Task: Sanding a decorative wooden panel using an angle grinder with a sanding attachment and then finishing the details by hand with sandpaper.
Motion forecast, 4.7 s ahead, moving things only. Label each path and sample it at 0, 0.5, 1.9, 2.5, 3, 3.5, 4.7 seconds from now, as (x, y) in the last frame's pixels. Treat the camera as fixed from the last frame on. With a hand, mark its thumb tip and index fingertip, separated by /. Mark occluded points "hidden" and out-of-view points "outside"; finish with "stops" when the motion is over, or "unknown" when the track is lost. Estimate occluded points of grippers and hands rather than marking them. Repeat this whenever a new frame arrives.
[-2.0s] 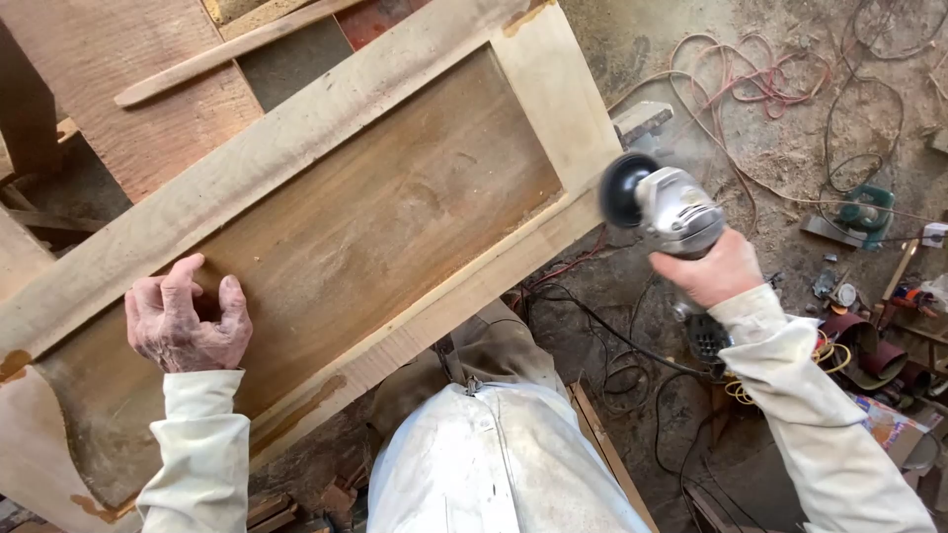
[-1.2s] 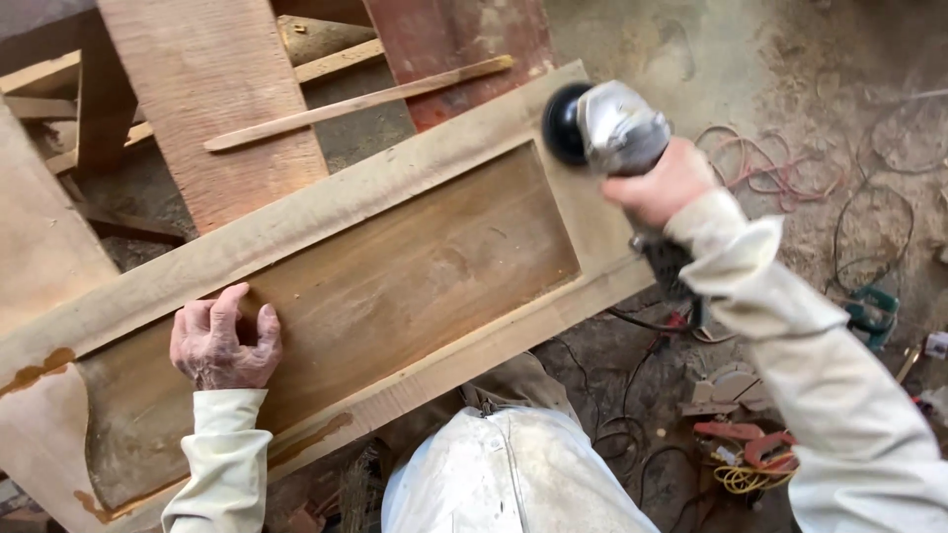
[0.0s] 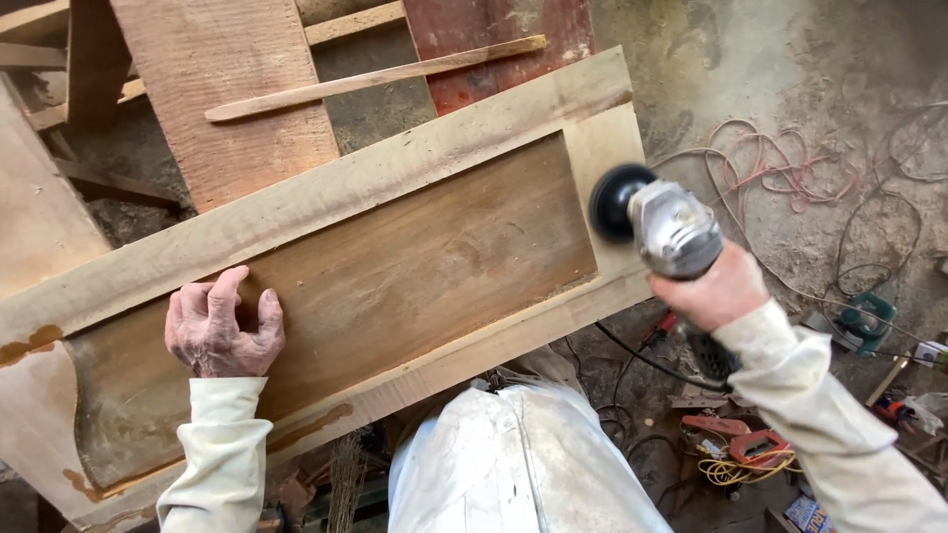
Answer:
silver angle grinder with sanding pad: (675, 237) (687, 135) (21, 326) outside outside outside outside
left hand: (261, 289)/(244, 273) (266, 288)/(243, 271) (70, 511)/(49, 501) (68, 481)/(54, 454) (82, 474)/(66, 451) (75, 475)/(64, 451) (68, 474)/(102, 438)
right hand: (651, 281)/(665, 260) (663, 189)/(681, 173) (42, 391)/(81, 337) outside/(11, 351) outside (15, 438)/(41, 377) (18, 460)/(51, 421)

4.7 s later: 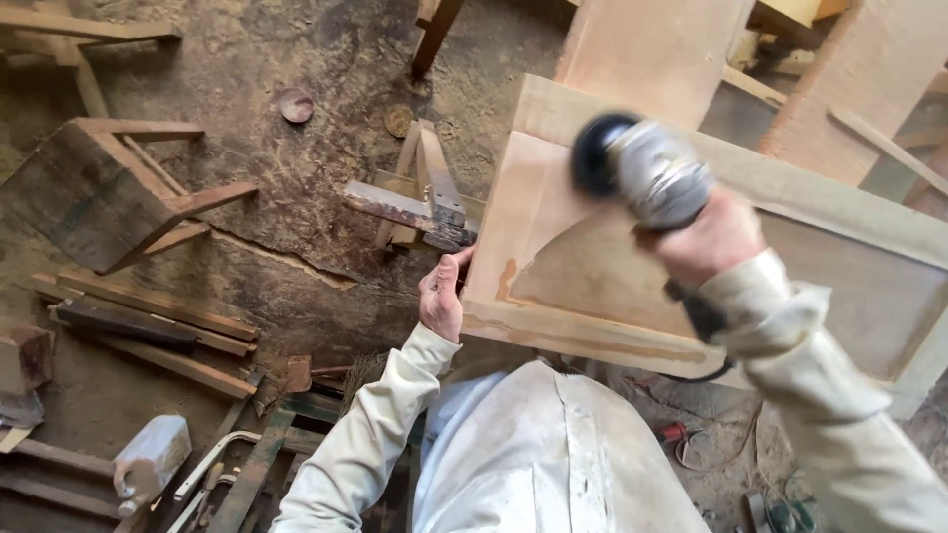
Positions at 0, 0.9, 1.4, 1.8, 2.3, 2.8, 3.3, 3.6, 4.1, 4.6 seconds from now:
silver angle grinder with sanding pad: (659, 181) (563, 278) (537, 297) (524, 331) (608, 376) (818, 425) (716, 394) (633, 375) (538, 366) (563, 366)
left hand: (446, 256)/(474, 244) (443, 247)/(483, 242) (443, 244)/(482, 239) (432, 249)/(475, 251) (405, 255)/(453, 255) (459, 263)/(453, 272) (546, 107)/(539, 55) (551, 112)/(541, 56) (555, 115)/(547, 71) (548, 111)/(544, 57)
right hand: (612, 243)/(645, 231) (564, 333)/(604, 288) (543, 351)/(582, 301) (540, 379)/(568, 331) (607, 419)/(647, 390) (780, 434)/(792, 438) (675, 410)/(688, 418) (598, 397)/(623, 394) (510, 398)/(557, 391) (533, 396)/(578, 398)

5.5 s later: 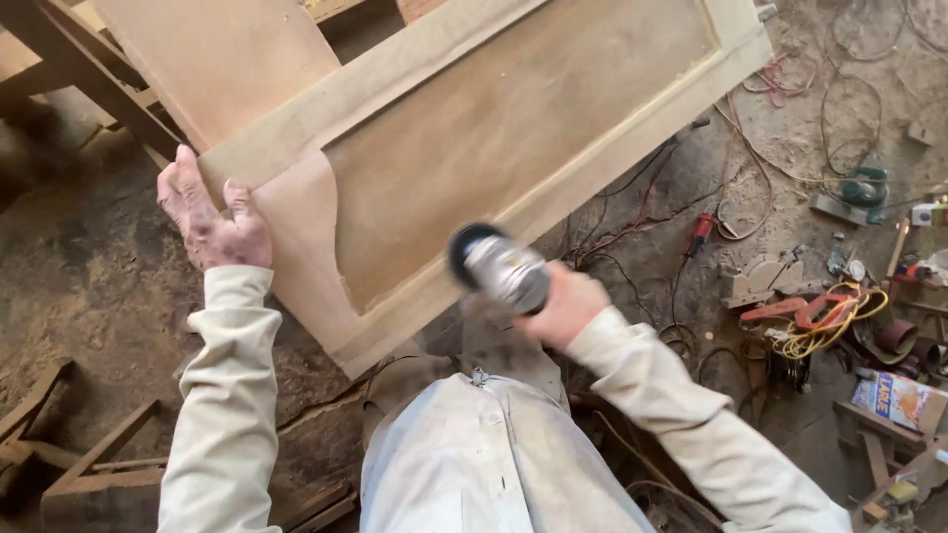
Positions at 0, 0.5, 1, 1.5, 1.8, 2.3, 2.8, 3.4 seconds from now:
silver angle grinder with sanding pad: (508, 274) (754, 96) (875, 123) (902, 143) outside outside outside outside
left hand: (230, 187)/(179, 147) (226, 189)/(186, 153) (662, 180)/(678, 139) (776, 246)/(821, 207) (855, 234)/(815, 179) (886, 133)/(885, 77) (524, 6)/outside (530, 5)/outside
right hand: (510, 318)/(538, 283) (731, 130)/(750, 127) (878, 102)/(850, 113) (911, 141)/(869, 137) outside/(944, 99) (927, 47)/(946, 39) outside outside

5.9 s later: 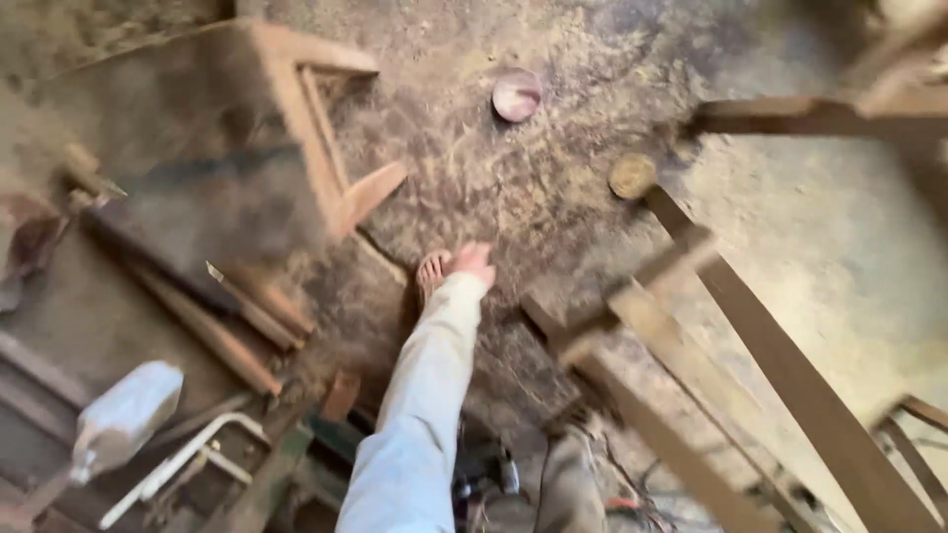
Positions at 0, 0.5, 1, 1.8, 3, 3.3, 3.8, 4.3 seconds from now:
round reddish sandpaper disc: (515, 96) (514, 80) (543, 439) outside outside outside outside outside
left hand: (489, 266)/(485, 254) (497, 101)/(511, 91) (528, 423)/(533, 414) outside outside outside outside outside

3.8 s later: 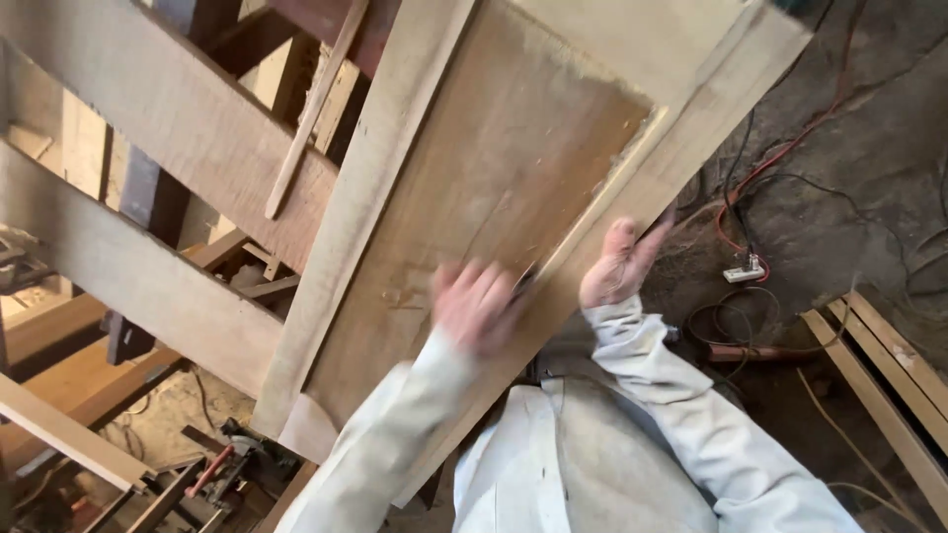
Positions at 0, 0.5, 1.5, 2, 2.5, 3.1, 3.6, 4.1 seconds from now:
round reddish sandpaper disc: (524, 280) (568, 231) (666, 107) (666, 106) (637, 145) (680, 102) hidden hidden
left hand: (523, 292)/(510, 290) (558, 245)/(544, 244) (650, 132)/(626, 125) (628, 142)/(616, 153) (602, 171)/(611, 171) (625, 148)/(640, 146) (579, 243)/(565, 234) (512, 297)/(526, 302)
right hand: (625, 210)/(667, 189) (618, 221)/(662, 192) (604, 222)/(655, 194) (609, 224)/(660, 193) (612, 218)/(665, 187) (599, 218)/(647, 186) (631, 220)/(667, 190) (636, 198)/(673, 176)

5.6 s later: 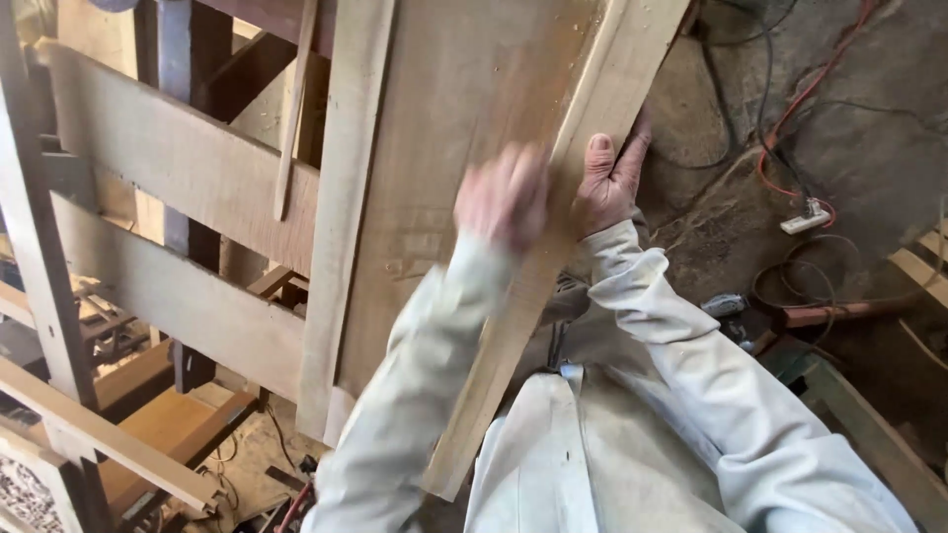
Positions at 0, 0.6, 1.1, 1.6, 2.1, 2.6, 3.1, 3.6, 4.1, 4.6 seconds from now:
round reddish sandpaper disc: hidden hidden (486, 331) (463, 378) (457, 396) (443, 436) (516, 254) (547, 173) (401, 436) (414, 385)
left hand: (537, 169)/(533, 161) (558, 143)/(561, 141) (475, 359)/(482, 348) (455, 383)/(456, 388) (453, 397)/(456, 402) (446, 428)/(440, 434) (521, 254)/(509, 262) (549, 178)/(538, 179) (405, 433)/(410, 430) (405, 408)/(394, 391)
right hand: (601, 138)/(644, 114) (618, 136)/(658, 103) (610, 152)/(661, 137) (598, 159)/(647, 139) (591, 163)/(640, 143) (582, 173)/(636, 156) (571, 198)/(615, 169) (565, 193)/(612, 162) (395, 426)/(383, 397) (404, 388)/(378, 316)

